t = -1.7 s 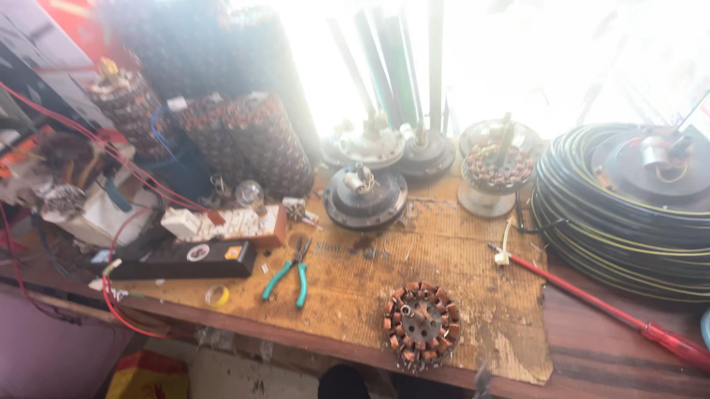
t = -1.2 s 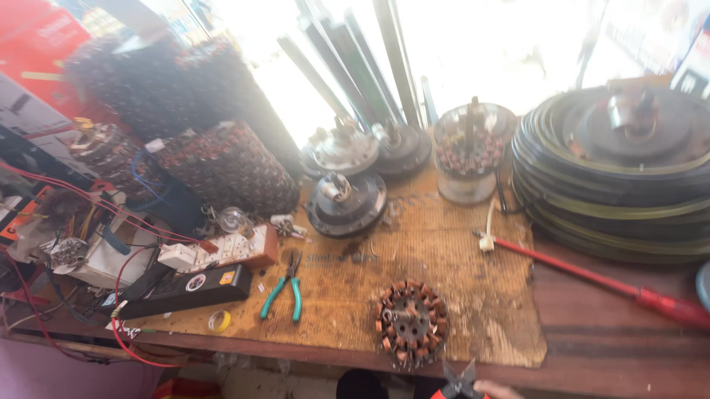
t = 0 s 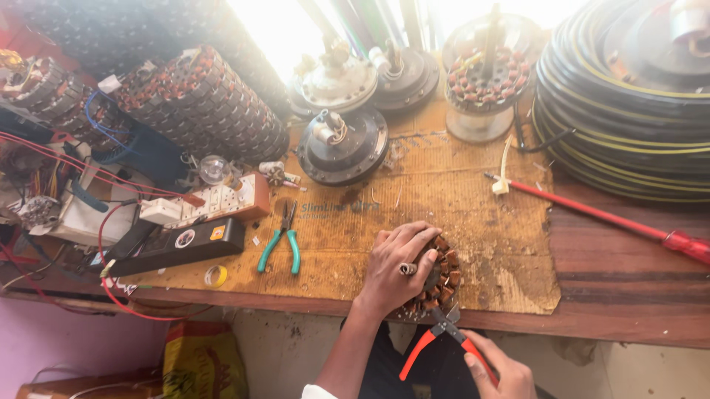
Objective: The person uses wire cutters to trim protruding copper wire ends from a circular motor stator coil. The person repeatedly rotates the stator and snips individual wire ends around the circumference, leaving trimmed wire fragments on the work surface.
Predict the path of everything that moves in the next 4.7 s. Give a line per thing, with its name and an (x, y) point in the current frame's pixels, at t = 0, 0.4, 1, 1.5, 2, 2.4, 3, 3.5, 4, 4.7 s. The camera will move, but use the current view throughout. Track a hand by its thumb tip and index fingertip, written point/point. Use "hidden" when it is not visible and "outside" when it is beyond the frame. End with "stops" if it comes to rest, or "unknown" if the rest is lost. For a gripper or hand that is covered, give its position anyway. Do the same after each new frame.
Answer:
round motor stator with copper coils: (424, 277) (422, 281) (424, 275) (418, 270) (418, 270) (418, 270) (418, 270) (418, 270) (428, 265) (424, 263)
wire cutters with orange-red handles: (442, 336) (439, 342) (436, 334) (436, 337) (441, 330) (444, 338) (433, 345) (424, 339) (422, 335) (435, 344)
left hand: (431, 254)/(435, 232) (431, 269)/(442, 247) (444, 277)/(438, 227) (401, 355)/(400, 350) (427, 367)/(425, 372) (448, 395)/(435, 394) (426, 388)/(412, 366) (416, 290)/(390, 239) (437, 250)/(440, 226) (435, 253)/(445, 228)
right hand: (468, 356)/(470, 333) (461, 353)/(462, 330) (464, 348)/(454, 331) (470, 352)/(455, 330) (469, 362)/(460, 328) (463, 359)/(455, 330) (435, 365)/(408, 363) (420, 363)/(400, 361) (413, 366)/(402, 367) (441, 364)/(444, 346)

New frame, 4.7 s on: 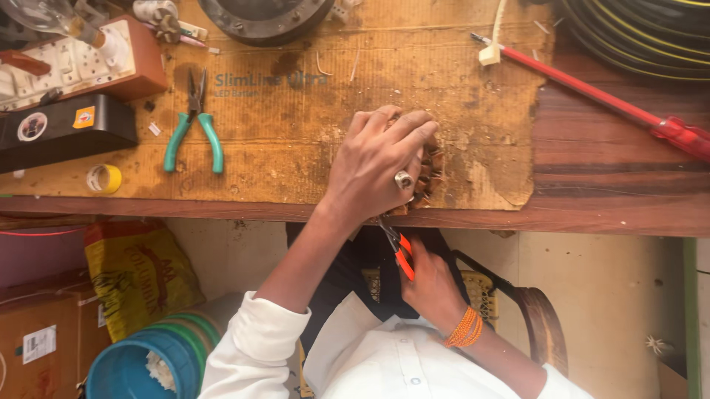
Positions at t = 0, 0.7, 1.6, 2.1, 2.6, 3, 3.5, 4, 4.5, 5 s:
round motor stator with copper coils: (397, 166) (394, 172) (487, 166) (476, 152) (467, 139) (444, 95) (413, 142) (436, 153) stops
wire cutters with orange-red handles: (399, 248) (558, 168) (578, 175) (578, 175) (578, 175) (578, 175) (578, 175) (578, 175) (595, 153) (528, 261)
left hand: (415, 155)/(432, 120) (397, 135)/(377, 116) (483, 156)/(452, 97) (277, 304)/(281, 297) (315, 277)/(316, 271) (335, 289)/(344, 284) (356, 280)/(363, 276) (341, 257)/(352, 252) (445, 295)/(451, 285) (504, 287)/(511, 290)
right hand: (405, 268)/(408, 250) (572, 174)/(599, 163) (474, 169)/(445, 83) unknown

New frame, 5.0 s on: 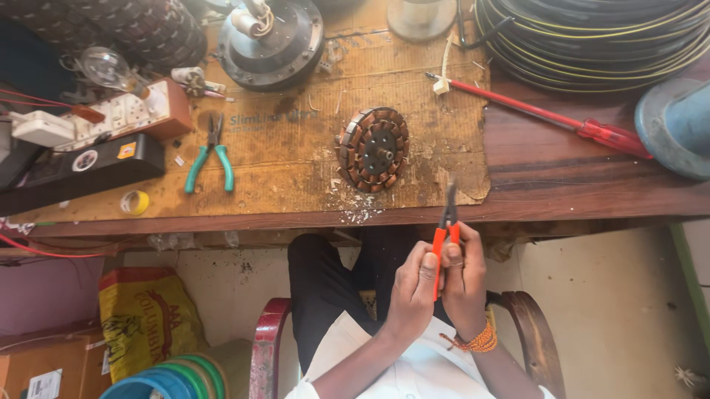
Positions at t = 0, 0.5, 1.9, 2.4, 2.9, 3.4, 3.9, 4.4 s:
round motor stator with copper coils: (373, 150) (373, 150) (359, 147) (390, 132) (386, 133) (377, 138) (384, 143) (387, 144)
wire cutters with orange-red handles: (446, 231) (402, 235) (384, 228) (413, 221) (409, 217) (394, 216) (401, 227) (401, 223)
left hand: (431, 256)/(442, 264) (369, 179)/(347, 148) (314, 115)/(333, 104) (362, 85)/(373, 86) (352, 89)/(362, 86) (343, 96)/(354, 89) (356, 98)/(357, 82) (362, 101)/(331, 69)
right hand: (452, 245)/(450, 224) (443, 252)/(418, 236) (418, 237)/(397, 230) (455, 226)/(425, 218) (451, 226)/(424, 218) (419, 226)/(403, 223) (425, 242)/(409, 238) (421, 238)/(414, 226)

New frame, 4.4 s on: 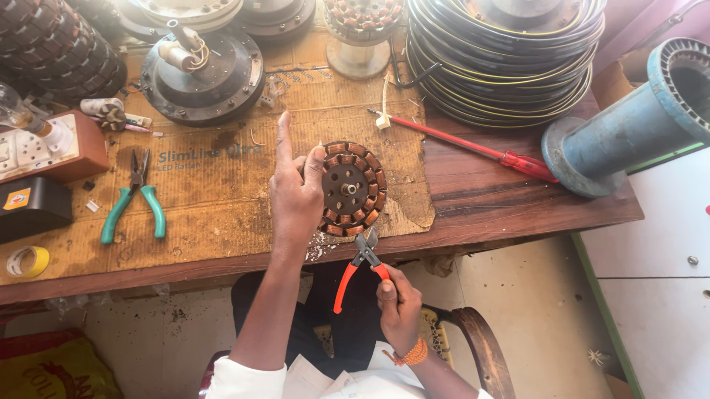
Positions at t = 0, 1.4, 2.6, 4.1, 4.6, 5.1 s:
round motor stator with copper coils: (345, 190) (323, 199) (318, 194) hidden hidden (288, 190)
wire cutters with orange-red handles: (363, 266) (333, 265) (331, 265) (307, 324) (549, 341) (420, 346)
left hand: (320, 150)/(285, 117) (284, 163)/(275, 128) (294, 160)/(277, 120) unknown
right hand: (384, 279)/(375, 266) (350, 304)/(329, 264) (340, 287)/(329, 247) (307, 320)/(293, 342) (507, 341)/(500, 329) (420, 349)/(418, 331)

